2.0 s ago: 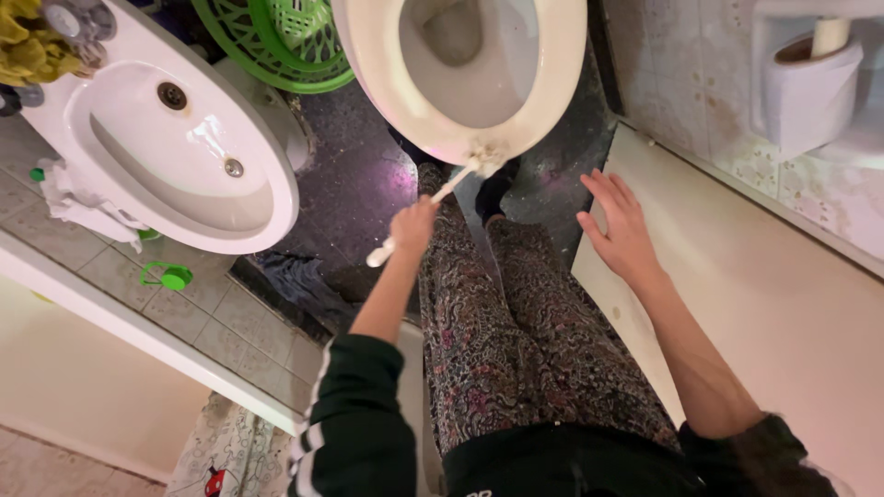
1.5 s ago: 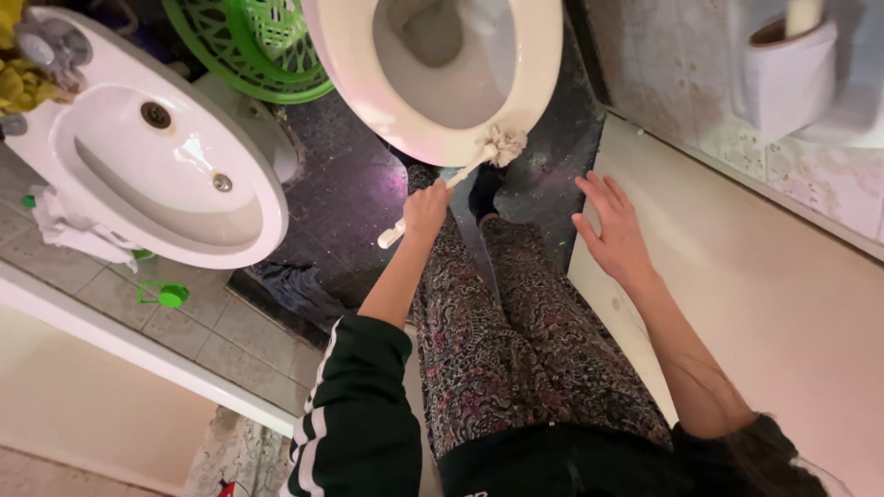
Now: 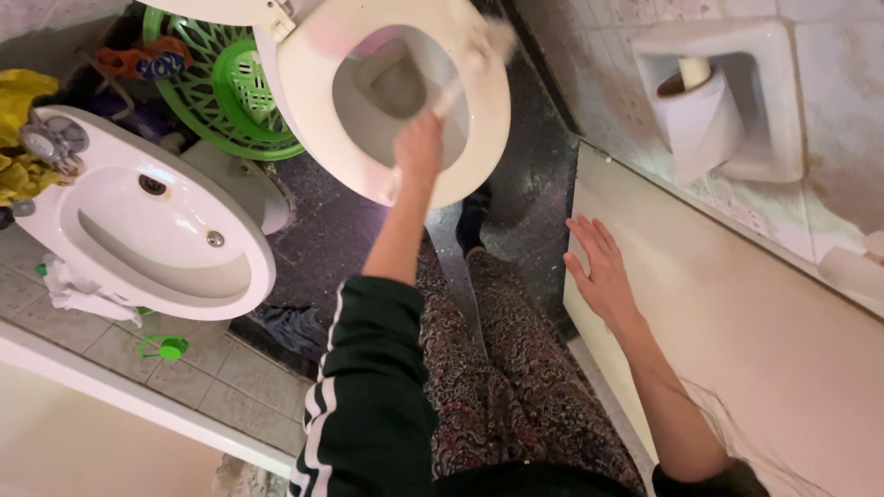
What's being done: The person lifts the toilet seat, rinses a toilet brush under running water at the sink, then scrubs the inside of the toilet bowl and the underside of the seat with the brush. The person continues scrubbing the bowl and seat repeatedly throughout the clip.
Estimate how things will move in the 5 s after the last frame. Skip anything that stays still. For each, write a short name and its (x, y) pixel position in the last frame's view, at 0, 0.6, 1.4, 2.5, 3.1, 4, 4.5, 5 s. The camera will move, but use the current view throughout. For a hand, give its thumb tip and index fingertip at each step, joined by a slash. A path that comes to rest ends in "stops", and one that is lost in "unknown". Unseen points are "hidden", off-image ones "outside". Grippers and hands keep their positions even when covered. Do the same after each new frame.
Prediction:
white toilet brush: (445, 102) (303, 192) (382, 223) (408, 225) (451, 239) (416, 232) (375, 224) (349, 116)
left hand: (438, 122)/(428, 127) (309, 208)/(305, 220) (386, 237)/(386, 248) (420, 240)/(419, 252) (446, 240)/(444, 252) (417, 232)/(419, 241) (382, 229)/(384, 239) (354, 133)/(355, 145)
right hand: (565, 256)/(571, 222) (527, 238)/(524, 203) (515, 215)/(502, 181) (543, 190)/(525, 157) (514, 203)/(496, 167) (485, 178)/(464, 141) (495, 191)/(480, 146) (496, 172)/(490, 131)

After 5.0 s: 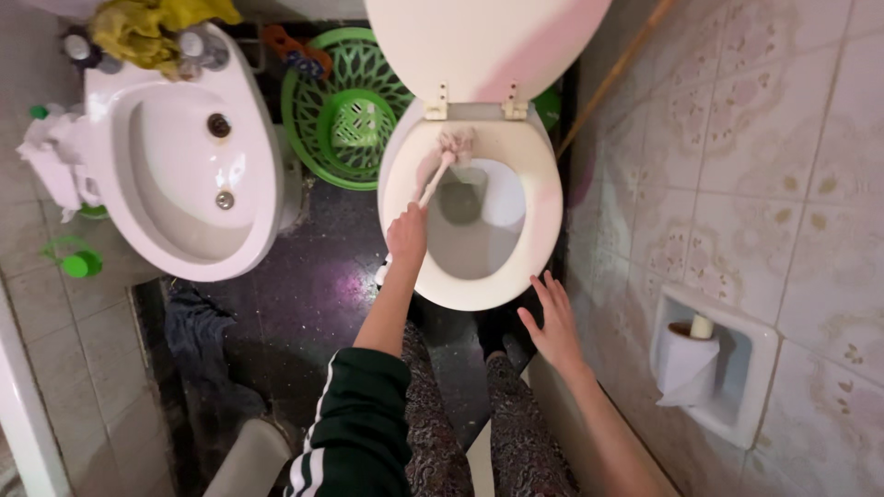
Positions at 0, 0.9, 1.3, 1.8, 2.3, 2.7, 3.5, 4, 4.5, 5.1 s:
white toilet brush: (427, 195) (504, 204) (499, 205) (476, 302) (510, 279) (443, 341) (355, 287) (385, 316) (421, 177) (448, 113)
left hand: (422, 208)/(414, 217) (487, 221)/(478, 228) (481, 217)/(472, 227) (474, 312)/(461, 317) (501, 292)/(490, 295) (441, 347)/(430, 350) (354, 309)/(346, 322) (386, 331)/(376, 343) (429, 178)/(424, 181) (440, 120)/(430, 123)
right hand: (522, 308)/(536, 276) (571, 311)/(577, 293) (574, 313)/(581, 295) (581, 311)/(587, 295) (583, 313)/(589, 297) (575, 310)/(581, 292) (558, 313)/(563, 293) (550, 306)/(555, 286) (553, 295)/(559, 275) (547, 260)/(556, 240)

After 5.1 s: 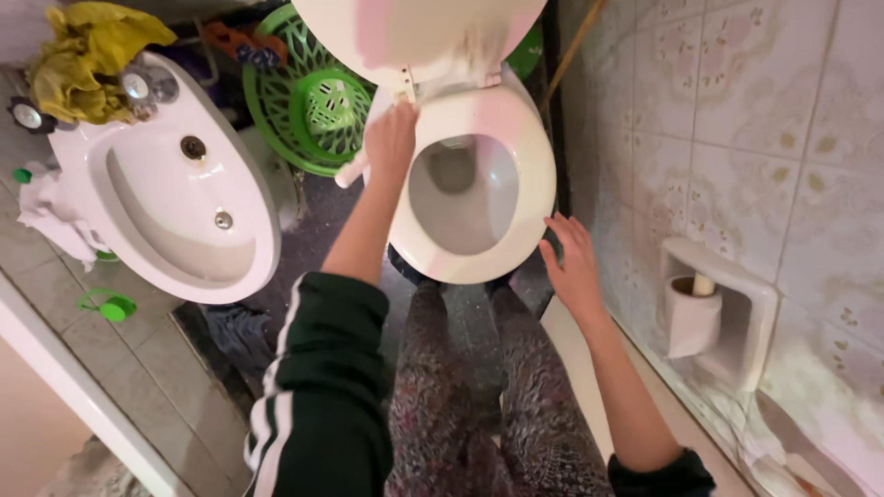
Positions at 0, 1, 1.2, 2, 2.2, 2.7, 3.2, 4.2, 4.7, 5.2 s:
white toilet brush: (417, 97) (449, 17) (444, 101) outside (369, 110) (370, 103) (374, 135) (252, 12) (186, 38) (322, 133)
left hand: (411, 106)/(401, 111) (441, 60)/(429, 60) (430, 92)/(429, 98) (362, 22)/(349, 25) (373, 106)/(358, 114) (361, 110)/(350, 114) (391, 146)/(379, 153) (258, 25)/(227, 42) (187, 54)/(166, 78) (319, 141)/(304, 156)
right hand: (543, 241)/(549, 218) (560, 194)/(571, 171) (547, 200)/(557, 176) (540, 184)/(551, 155) (527, 181)/(536, 154) (522, 182)/(530, 157) (529, 172)/(537, 146) (533, 172)/(541, 143) (503, 167)/(508, 139) (499, 167)/(504, 138)

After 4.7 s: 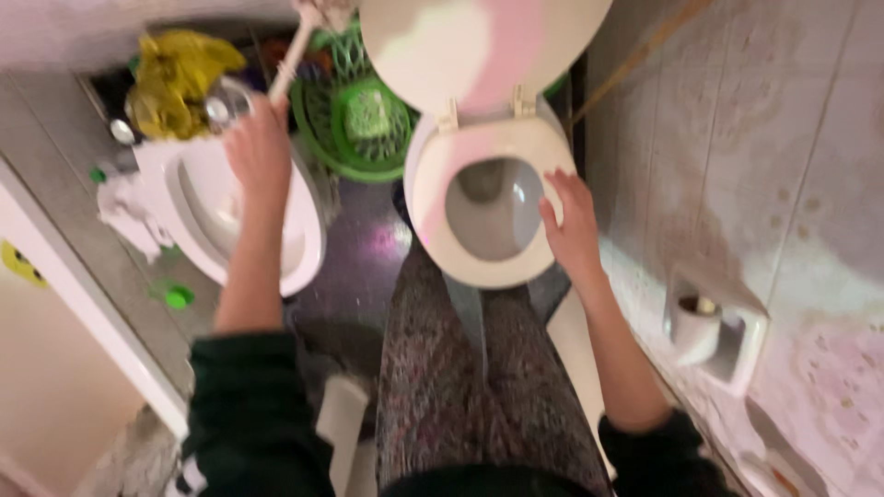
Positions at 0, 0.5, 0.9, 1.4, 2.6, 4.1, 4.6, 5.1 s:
white toilet brush: (280, 86) (375, 153) (426, 120) (508, 167) (418, 335) (435, 350) (470, 296) (476, 185)
cream toilet seat: (493, 204) (493, 204) (493, 204) (493, 204) (495, 202) (486, 124) (470, 102) (470, 102)
left hand: (280, 99)/(262, 119) (372, 160)/(358, 173) (422, 131)/(409, 141) (500, 183)/(488, 190) (420, 350)/(420, 362) (445, 373)/(434, 371) (475, 321)/(464, 303) (488, 204)/(479, 195)
right hand: (542, 200)/(548, 176) (538, 198)/(543, 173) (545, 214)/(552, 193) (563, 295)/(574, 279) (523, 280)/(519, 275) (603, 91)/(584, 135) (560, 256)/(552, 262) (550, 252)/(552, 249)

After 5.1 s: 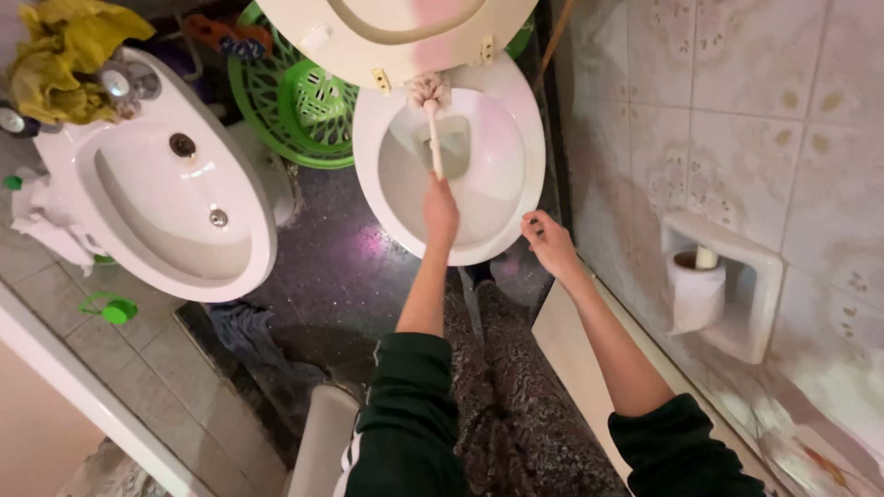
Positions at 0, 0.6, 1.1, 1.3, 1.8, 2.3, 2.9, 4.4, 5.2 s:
white toilet brush: (437, 155) (470, 149) (428, 164) (498, 169) (474, 134) (468, 162) (470, 192) (450, 282) (426, 309)
left hand: (452, 176)/(441, 167) (466, 180)/(459, 174) (455, 190)/(449, 184) (479, 189)/(473, 165) (455, 177)/(463, 139) (456, 176)/(468, 146) (445, 200)/(470, 175) (433, 305)/(444, 274) (419, 333)/(415, 305)
right hand: (523, 221)/(526, 219) (533, 212)/(538, 206) (534, 207)/(539, 201) (536, 209)/(541, 201) (540, 205)/(546, 192) (535, 203)/(542, 190) (557, 217)/(560, 218) (563, 244)/(567, 245) (553, 248)/(557, 247)

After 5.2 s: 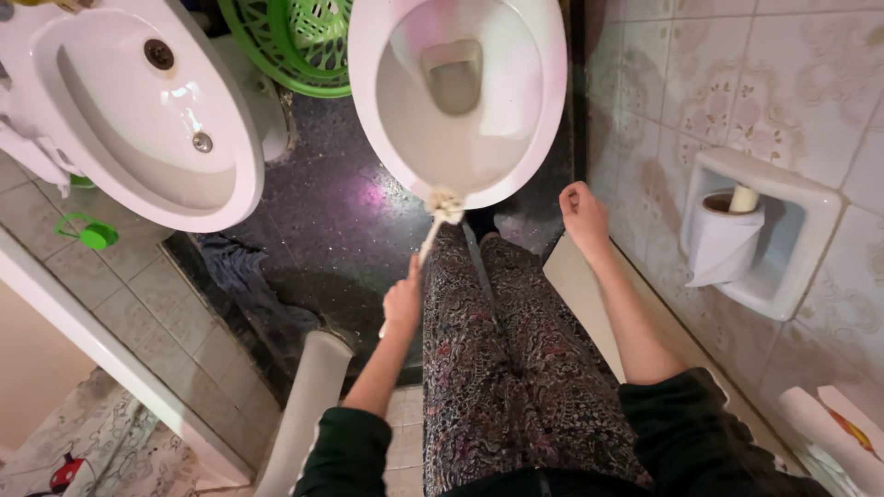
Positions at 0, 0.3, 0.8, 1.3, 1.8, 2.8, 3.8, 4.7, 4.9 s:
white toilet brush: (421, 255) (468, 241) (463, 251) (370, 195) (375, 184) (435, 65) (355, 108) (390, 197) (371, 158)
left hand: (413, 280)/(410, 251) (453, 269)/(458, 238) (447, 282)/(449, 251) (374, 219)/(359, 193) (385, 213)/(366, 190) (427, 117)/(429, 67) (337, 150)/(347, 103) (379, 236)/(378, 195) (365, 204)/(365, 163)
right hand: (562, 195)/(567, 194) (562, 185)/(566, 185) (551, 188)/(556, 187) (532, 181)/(537, 180) (510, 171)/(516, 168) (507, 162)/(512, 158) stops

